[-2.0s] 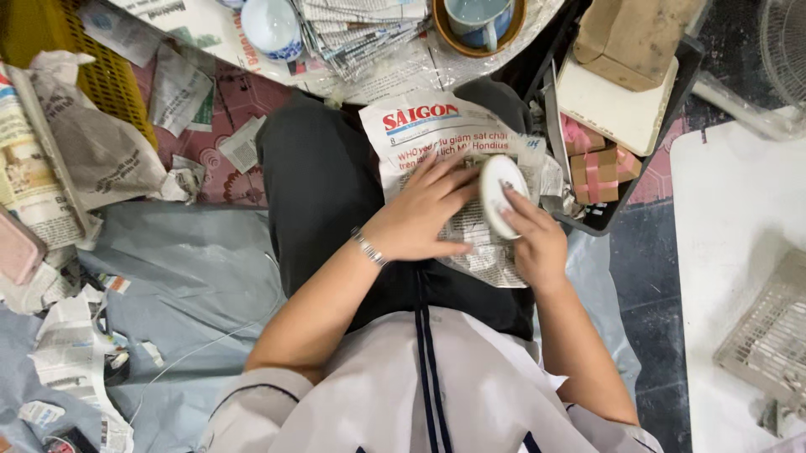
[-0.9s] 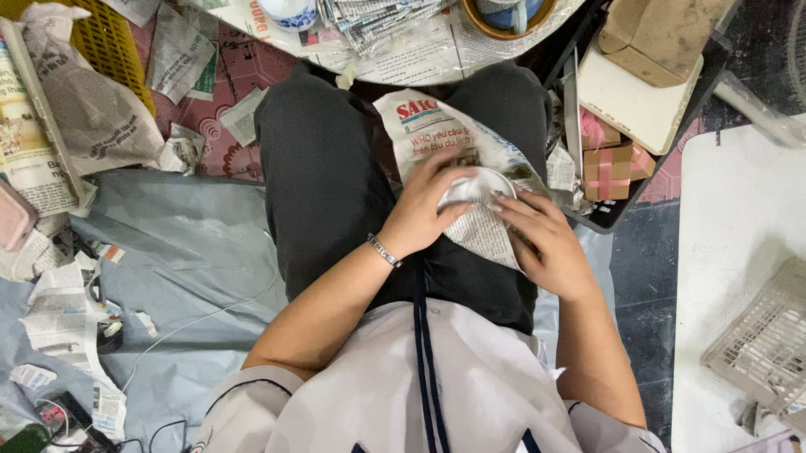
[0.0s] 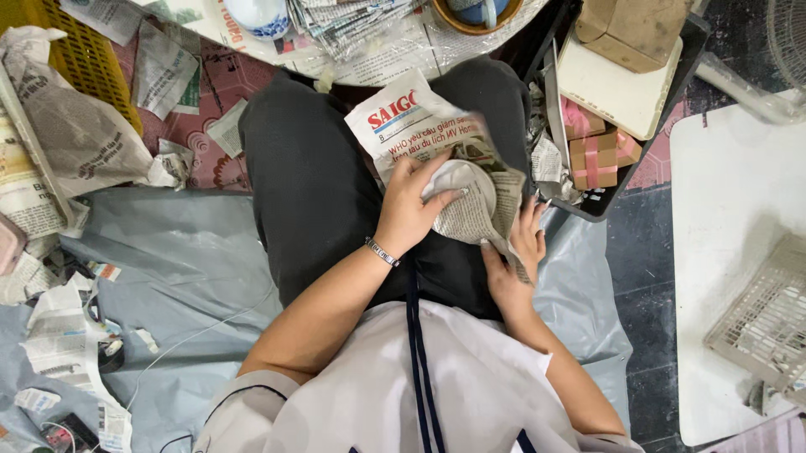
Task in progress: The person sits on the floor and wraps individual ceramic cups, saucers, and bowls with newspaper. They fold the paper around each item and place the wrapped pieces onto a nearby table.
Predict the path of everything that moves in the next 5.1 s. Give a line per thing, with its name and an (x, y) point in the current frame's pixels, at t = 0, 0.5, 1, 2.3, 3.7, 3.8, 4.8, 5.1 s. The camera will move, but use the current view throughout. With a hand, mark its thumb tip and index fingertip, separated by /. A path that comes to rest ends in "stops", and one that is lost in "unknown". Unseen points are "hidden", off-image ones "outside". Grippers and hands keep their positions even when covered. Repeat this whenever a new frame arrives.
newspaper piece with red SAIGON masthead: (443, 164) (450, 176) (446, 171) (433, 152) (422, 155) (425, 153) (429, 161) (446, 152)
left hand: (457, 195)/(448, 151) (461, 193)/(447, 151) (471, 216)/(480, 198) (470, 236)/(471, 196) (453, 237)/(468, 195) (451, 235)/(466, 197) (446, 211)/(435, 190) (447, 197)/(443, 181)
right hand: (485, 242)/(514, 202) (510, 253)/(499, 280) (527, 247)/(521, 240) (473, 250)/(473, 221) (487, 200)/(479, 167) (480, 207)/(474, 174) (456, 240)/(454, 208) (466, 255)/(461, 217)

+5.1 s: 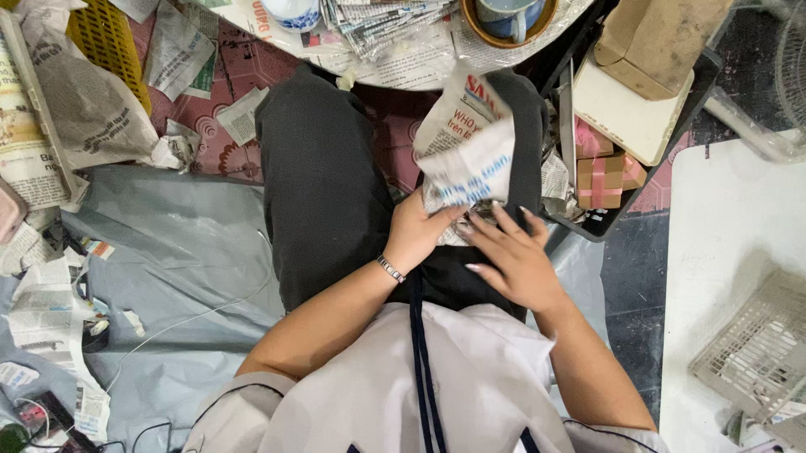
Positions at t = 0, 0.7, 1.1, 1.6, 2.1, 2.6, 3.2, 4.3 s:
newspaper piece with red SAIGON masthead: (463, 161) (457, 204) (455, 211) (474, 200) (457, 208) (477, 251) (463, 242) (478, 228)
left hand: (461, 206)/(457, 189) (464, 230)/(464, 220) (460, 233)/(457, 204) (438, 219)/(454, 199) (447, 215)/(449, 210) (457, 244)/(464, 222) (449, 234)/(459, 218) (467, 198)/(467, 193)
right hand: (474, 264)/(473, 227) (508, 235)/(486, 210) (474, 268)/(462, 239) (474, 250)/(473, 216) (516, 259)/(500, 224) (476, 255)/(469, 219) (470, 248)/(472, 207) (471, 224)/(495, 197)

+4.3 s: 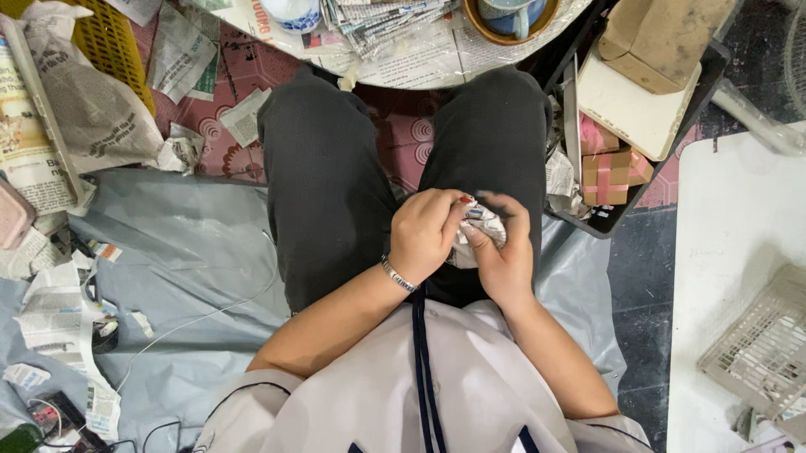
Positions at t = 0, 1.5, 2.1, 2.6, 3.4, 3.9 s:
newspaper piece with red SAIGON masthead: (476, 232) (475, 212) (482, 204) (479, 140) outside outside
left hand: (464, 202)/(464, 197) (475, 204)/(460, 167) (465, 199)/(466, 172) (457, 105)/(457, 94) (473, 92)/(460, 0) (452, 37)/outside
right hand: (469, 227)/(493, 200) (487, 206)/(490, 192) (496, 195)/(501, 183) (493, 129)/(496, 122) outside outside

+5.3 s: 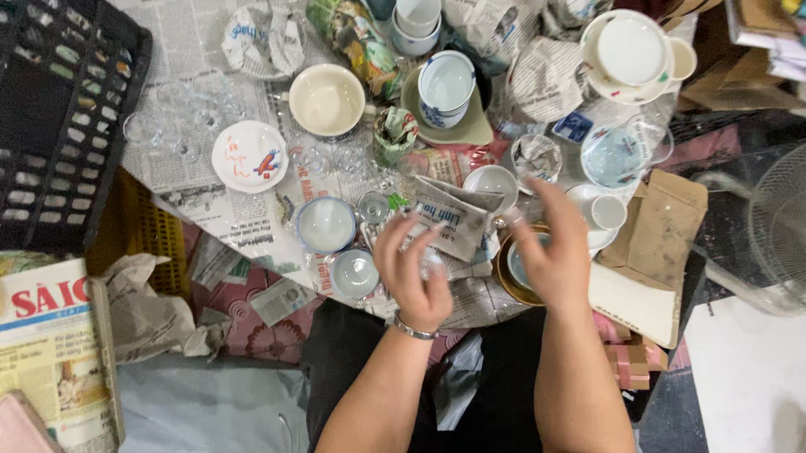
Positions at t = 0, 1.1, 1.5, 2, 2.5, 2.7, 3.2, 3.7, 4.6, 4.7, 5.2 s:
large torn newspaper sheet with blue headline: (453, 220) (502, 228) (515, 328) (537, 380) (514, 389) (546, 383) (551, 393) (547, 398) (533, 424) (521, 408) (502, 377)
left hand: (439, 258)/(436, 228) (448, 266)/(445, 264) (464, 331)/(465, 335) (449, 365)/(482, 370) (439, 376)/(456, 380) (436, 382)/(439, 402) (447, 393)/(432, 384) outside/(516, 397) outside/(614, 420) outside/(614, 384) (565, 440)/(578, 389)
right hand: (513, 211)/(535, 172) (598, 209)/(576, 213) (571, 354)/(556, 345) outside/(534, 416) (570, 439)/(560, 423) (649, 385)/(641, 369) (660, 361)/(657, 350) (630, 363)/(672, 357) (762, 393)/(735, 367) outside (597, 448)/(606, 430)

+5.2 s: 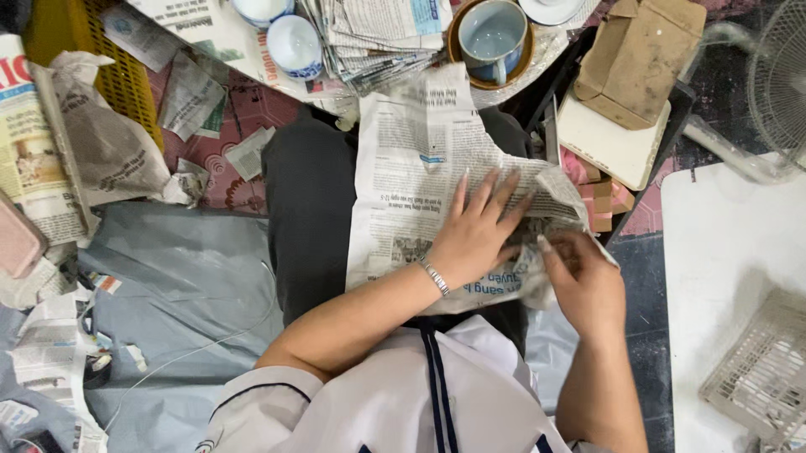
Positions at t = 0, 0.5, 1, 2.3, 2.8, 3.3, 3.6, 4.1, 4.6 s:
large torn newspaper sheet with blue headline: (460, 208) (449, 223) (455, 230) (474, 252) (460, 229) (469, 233) (474, 225) (440, 235) (426, 234)
left hand: (514, 253)/(528, 195) (500, 308)/(515, 245) (502, 309)/(516, 251) (504, 309)/(533, 274) (524, 274)/(539, 247) (527, 290)/(542, 264) (524, 290)/(538, 266) (517, 267)/(535, 238) (502, 267)/(512, 227)
right hand: (542, 249)/(555, 238) (538, 273)/(545, 261) (547, 267)/(586, 223) outside outside outside outside (166, 14)/outside (209, 34)/outside

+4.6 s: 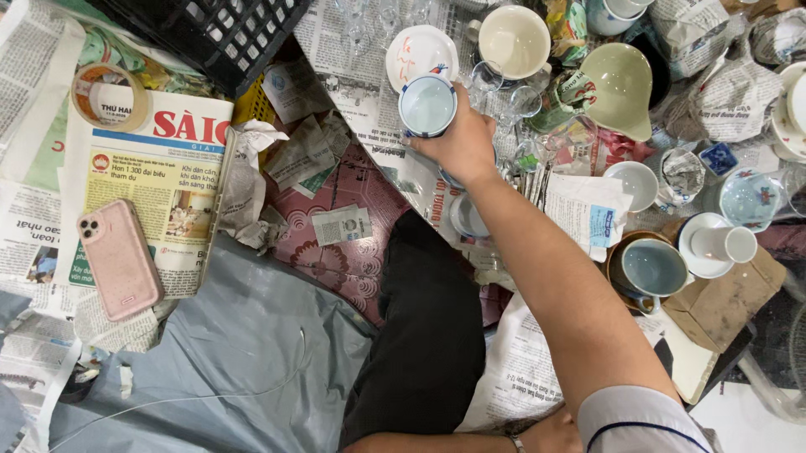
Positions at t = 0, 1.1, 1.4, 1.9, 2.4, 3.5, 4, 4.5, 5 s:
large torn newspaper sheet with blue headline: (523, 375) (557, 379) (551, 378) (552, 390) (576, 389) (606, 412) (596, 396) (629, 405) (612, 385)
green spouted bowl: (616, 87) (616, 87) (613, 82) (624, 86) (730, 304) (648, 445) (654, 443) (660, 429) (659, 416)
left hand: (604, 449)/(621, 413) outside outside outside outside/(628, 444) outside/(612, 437) outside/(603, 441) outside/(593, 444) (571, 449)/(583, 437)
right hand: (409, 147)/(452, 82) (607, 137)/(621, 118) (593, 137)/(595, 121) (635, 119)/(631, 120) (734, 350)/(737, 344) outside outside outside outside/(607, 429)

